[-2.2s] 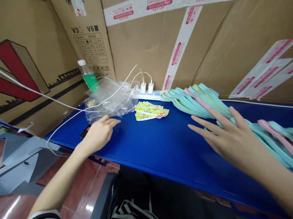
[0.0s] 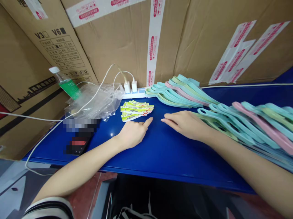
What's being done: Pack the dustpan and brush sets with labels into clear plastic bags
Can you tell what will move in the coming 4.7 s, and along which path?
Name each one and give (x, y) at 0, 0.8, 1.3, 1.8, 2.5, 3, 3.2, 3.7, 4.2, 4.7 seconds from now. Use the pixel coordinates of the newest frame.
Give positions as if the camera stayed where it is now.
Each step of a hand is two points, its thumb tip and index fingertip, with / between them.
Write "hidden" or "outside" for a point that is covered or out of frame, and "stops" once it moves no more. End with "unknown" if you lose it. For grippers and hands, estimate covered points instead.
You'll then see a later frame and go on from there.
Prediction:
left hand: (143, 129)/(150, 119) (144, 130)/(150, 124) (143, 130)/(145, 125) (143, 129)/(138, 132) (137, 125)/(135, 126) (135, 125)/(135, 126) (136, 125)/(136, 126) (127, 122)/(133, 118) (130, 123)/(135, 119) (130, 122)/(134, 120)
right hand: (161, 119)/(174, 126) (162, 118)/(161, 122) (163, 118)/(167, 126) (165, 116)/(174, 121) (171, 119)/(168, 122) (169, 119)/(169, 125) (168, 122)/(163, 121) (167, 123)/(163, 121) (168, 123)/(159, 113) (169, 122)/(160, 115)

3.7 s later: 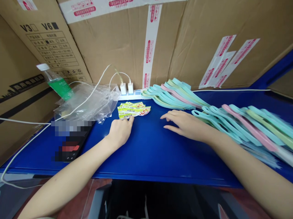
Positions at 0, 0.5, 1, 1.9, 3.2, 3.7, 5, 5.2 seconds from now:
left hand: (124, 124)/(129, 120) (127, 125)/(131, 121) (127, 124)/(131, 122) (133, 128)/(135, 126) stops
right hand: (164, 125)/(160, 122) (165, 124)/(156, 115) (167, 123)/(157, 116) (167, 124)/(160, 121) (167, 123)/(161, 122) (169, 123)/(161, 120) stops

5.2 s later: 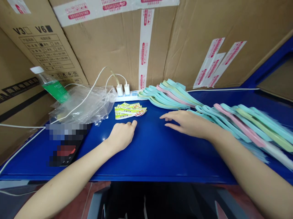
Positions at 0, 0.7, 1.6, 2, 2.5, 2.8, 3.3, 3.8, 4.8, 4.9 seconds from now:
left hand: (130, 129)/(132, 128) (130, 128)/(131, 128) (131, 128)/(131, 127) (131, 128)/(132, 128) (131, 128)/(131, 127) (131, 129)/(132, 128) (130, 128)/(131, 128) (131, 128)/(132, 127) (136, 121)/(131, 126) (140, 118)/(136, 121)
right hand: (166, 122)/(159, 120) (168, 124)/(159, 121) (166, 123)/(163, 128) (171, 125)/(158, 122) (171, 126)/(159, 124) (170, 125)/(164, 128) (167, 125)/(160, 125) (167, 128)/(163, 127) (170, 130)/(168, 131) (170, 128)/(168, 131)

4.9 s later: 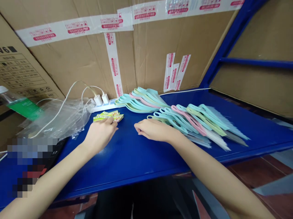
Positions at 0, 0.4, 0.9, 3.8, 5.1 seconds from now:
light blue dustpan: (153, 97) (153, 97) (155, 97) (133, 146) (141, 152)
light blue hand brush: (219, 118) (219, 118) (219, 118) hidden (140, 151)
left hand: (113, 127)/(111, 130) (146, 98)/(148, 96) (150, 94)/(148, 98) (105, 155)/(114, 160) (106, 140)/(109, 144)

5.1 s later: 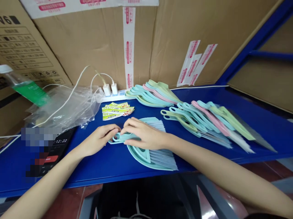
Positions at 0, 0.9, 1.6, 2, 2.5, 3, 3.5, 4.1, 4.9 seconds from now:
light blue dustpan: (151, 146) (152, 146) (151, 147) (150, 151) (151, 152) (150, 152) (150, 152) (150, 152) (141, 157)
light blue hand brush: (149, 145) (149, 142) (148, 143) (147, 146) (146, 147) (146, 147) (146, 146) (146, 147) (137, 153)
left hand: (120, 131)/(121, 135) (122, 131)/(122, 137) (120, 132)/(121, 137) (117, 132)/(121, 136) (124, 136)/(126, 141) (123, 138)/(129, 140) (124, 139)/(127, 142) (125, 138)/(127, 143) (116, 146)/(110, 153)
right hand: (124, 144)/(121, 137) (204, 112)/(196, 107) (149, 125)/(144, 107) (134, 148)/(124, 130) (131, 156)/(120, 134) (132, 156)/(120, 137) (133, 157)/(122, 131) (135, 154)/(121, 134) (138, 138)/(128, 129)

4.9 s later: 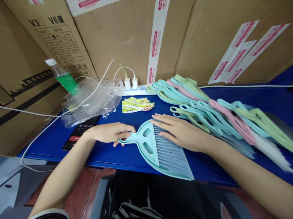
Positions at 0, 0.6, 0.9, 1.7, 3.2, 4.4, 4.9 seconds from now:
yellow-green paper label: hidden (143, 107) (148, 107) hidden (171, 141) (172, 141) (170, 133)
right hand: (158, 133)/(147, 123) (154, 107)/(151, 111) (157, 105)/(156, 109) unknown

